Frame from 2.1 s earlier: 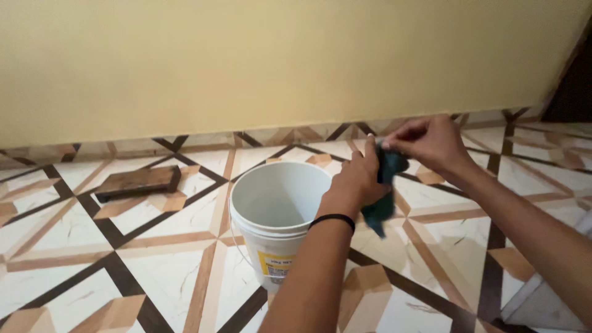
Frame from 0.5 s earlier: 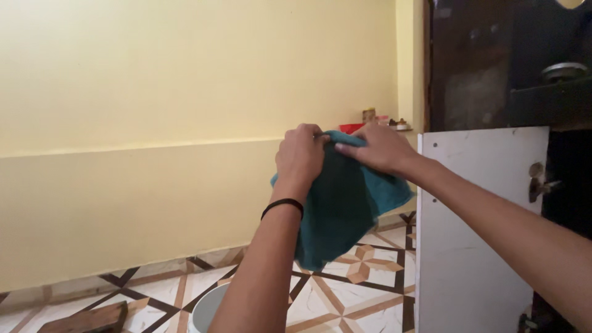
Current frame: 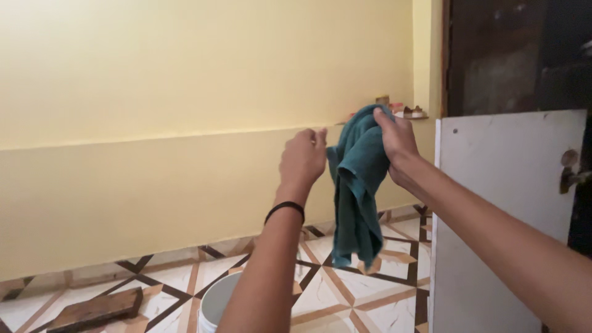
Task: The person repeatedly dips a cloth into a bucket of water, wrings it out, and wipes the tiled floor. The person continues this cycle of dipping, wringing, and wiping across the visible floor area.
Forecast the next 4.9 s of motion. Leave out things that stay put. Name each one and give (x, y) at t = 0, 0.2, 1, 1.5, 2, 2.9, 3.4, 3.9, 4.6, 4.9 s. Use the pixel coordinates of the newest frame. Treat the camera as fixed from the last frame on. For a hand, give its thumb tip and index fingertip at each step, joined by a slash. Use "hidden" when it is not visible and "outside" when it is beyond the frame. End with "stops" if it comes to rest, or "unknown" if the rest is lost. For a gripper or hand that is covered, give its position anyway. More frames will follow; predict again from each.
teal cloth: (358, 180) (363, 193) (365, 279) outside outside (381, 291) (389, 294) (427, 328) (369, 332) outside
white plastic bucket: (224, 305) (224, 305) (224, 305) (224, 305) (259, 321) (334, 322) (346, 331) (349, 328) (337, 327) (339, 324)
left hand: (324, 129)/(319, 142) (305, 163)/(298, 171) (264, 263)/(252, 243) (235, 293)/(214, 269) (224, 317)/(194, 313) (298, 291)/(298, 267) (321, 285)/(329, 264) (343, 277)/(354, 259) (330, 281)/(339, 264) (334, 279)/(341, 263)
right hand: (378, 110)/(364, 117) (380, 138)/(371, 147) (326, 218)/(335, 210) (282, 293)/(289, 281) (288, 309)/(298, 298) (363, 255)/(364, 234) outside outside outside outside

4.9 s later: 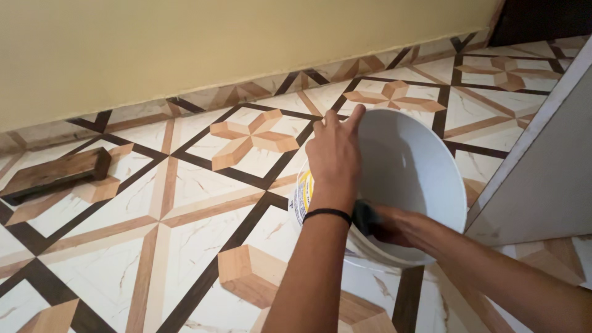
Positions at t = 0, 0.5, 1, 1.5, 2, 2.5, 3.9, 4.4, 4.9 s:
teal cloth: (364, 217) (387, 189) (393, 246) (376, 256) (388, 215) hidden (396, 236) (392, 235) (372, 242)
white plastic bucket: (387, 188) (383, 194) (388, 195) (393, 206) (391, 207) (391, 212) (395, 203) (392, 198) (391, 207)
left hand: (346, 130)/(359, 107) (346, 134)/(361, 110) (322, 140)/(338, 109) (348, 143)/(364, 114) (335, 150)/(354, 112) (352, 143)/(368, 111) (343, 144)/(362, 108) (333, 143)/(347, 111) (339, 145)/(356, 112)
right hand: (346, 225)/(344, 226) (399, 227)/(394, 213) (368, 247)/(355, 226) (345, 233)/(345, 230) (403, 206)/(400, 200) (355, 212)/(352, 216) (401, 226)/(402, 216) (400, 220)/(394, 207) (344, 220)/(346, 220)

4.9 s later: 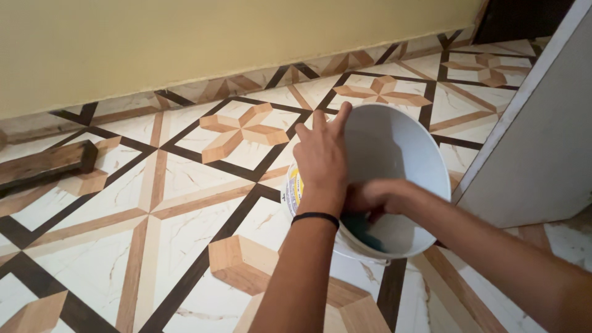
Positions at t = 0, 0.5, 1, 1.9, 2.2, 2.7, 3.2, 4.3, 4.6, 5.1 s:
teal cloth: (361, 229) (386, 189) (360, 221) (382, 233) (394, 237) (372, 229) (353, 221) (400, 240) (412, 163) (387, 237)
white plastic bucket: (372, 182) (369, 180) (376, 186) (376, 186) (376, 190) (366, 181) (357, 194) (375, 196) (375, 196) (368, 197)
left hand: (329, 135)/(345, 104) (326, 139)/(340, 103) (339, 144)/(357, 106) (345, 133)/(363, 103) (340, 141)/(365, 97) (318, 144)/(325, 87) (303, 145)/(309, 116) (321, 155)/(330, 120) (321, 154)/(328, 118) (309, 159)/(318, 124)
right hand: (335, 209)/(336, 209) (402, 185)/(400, 178) (345, 206)/(340, 202) (361, 221)/(364, 212) (400, 247)/(388, 223) (387, 260)/(361, 214) (322, 202)/(322, 192) (384, 239)/(367, 227) (389, 188)/(380, 175) (404, 243)/(372, 225)

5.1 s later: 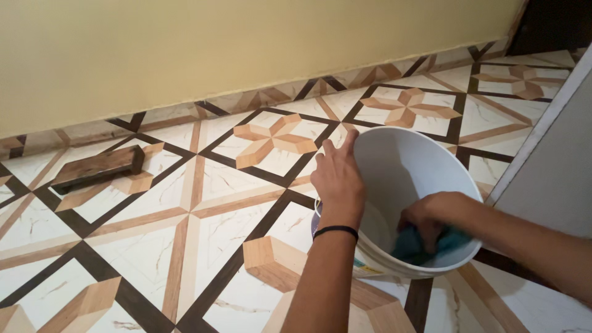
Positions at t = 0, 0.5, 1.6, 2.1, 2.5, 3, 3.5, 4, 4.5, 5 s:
teal cloth: (418, 244) (429, 252) (406, 247) (401, 260) (397, 267) (392, 262) (386, 256) (393, 246) (380, 254) (399, 230)
white plastic bucket: (402, 203) (405, 205) (400, 207) (421, 220) (426, 224) (434, 220) (434, 216) (437, 216) (438, 218) (433, 217)
left hand: (346, 167)/(356, 135) (346, 174)/(352, 136) (337, 174)/(342, 138) (364, 172)/(385, 133) (381, 166)/(403, 132) (372, 167)/(398, 129) (371, 164)/(394, 129) (373, 179)/(394, 131) (367, 170)/(392, 132) (366, 167)/(392, 132)
right hand: (436, 250)/(402, 232) (419, 257)/(404, 243) (389, 255)/(382, 236) (399, 202)/(390, 185) (374, 255)/(370, 247) (389, 232)/(385, 226) (365, 250)/(360, 246) (401, 232)/(398, 227) (360, 235)/(357, 234) (409, 212)/(406, 202)

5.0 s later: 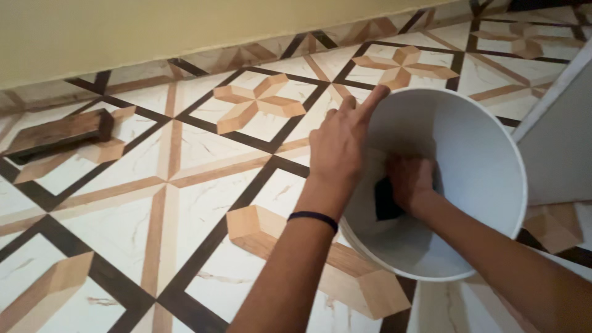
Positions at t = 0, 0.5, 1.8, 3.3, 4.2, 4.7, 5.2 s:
teal cloth: (387, 199) (349, 208) (380, 224) (373, 230) (388, 208) (387, 200) (386, 192)
right hand: (398, 180)/(395, 168) (339, 189)/(340, 185) (380, 203)/(385, 199) (354, 210)/(352, 209) (372, 211)/(384, 204) (342, 187)/(338, 184) (385, 197)/(385, 174)

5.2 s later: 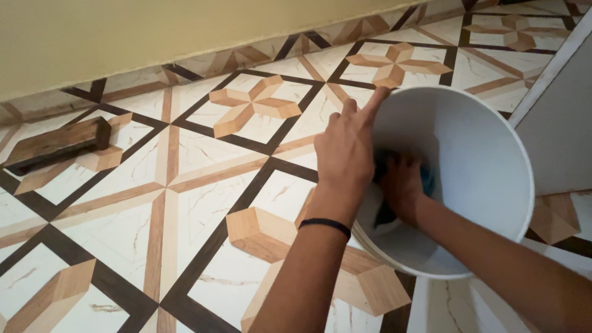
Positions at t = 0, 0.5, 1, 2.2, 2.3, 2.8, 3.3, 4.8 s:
teal cloth: (388, 190) (395, 198) (401, 207) (376, 226) (390, 227) (398, 237) (365, 216) (388, 216)
white plastic bucket: (437, 182) (443, 186) (443, 184) (446, 186) (446, 186) (450, 189) (427, 201) (431, 203)
left hand: (359, 134)/(387, 86) (362, 134)/(388, 89) (361, 142)/(386, 91) (358, 142)/(384, 89) (356, 148)/(383, 92) (378, 141)/(406, 90) (387, 131)/(388, 100) (381, 126)/(401, 102)
right hand: (388, 195)/(387, 172) (340, 186)/(336, 168) (396, 204)/(389, 188) (369, 209)/(349, 200) (385, 215)/(365, 211) (372, 225)/(371, 218) (375, 211)/(380, 208) (388, 207)/(390, 201)

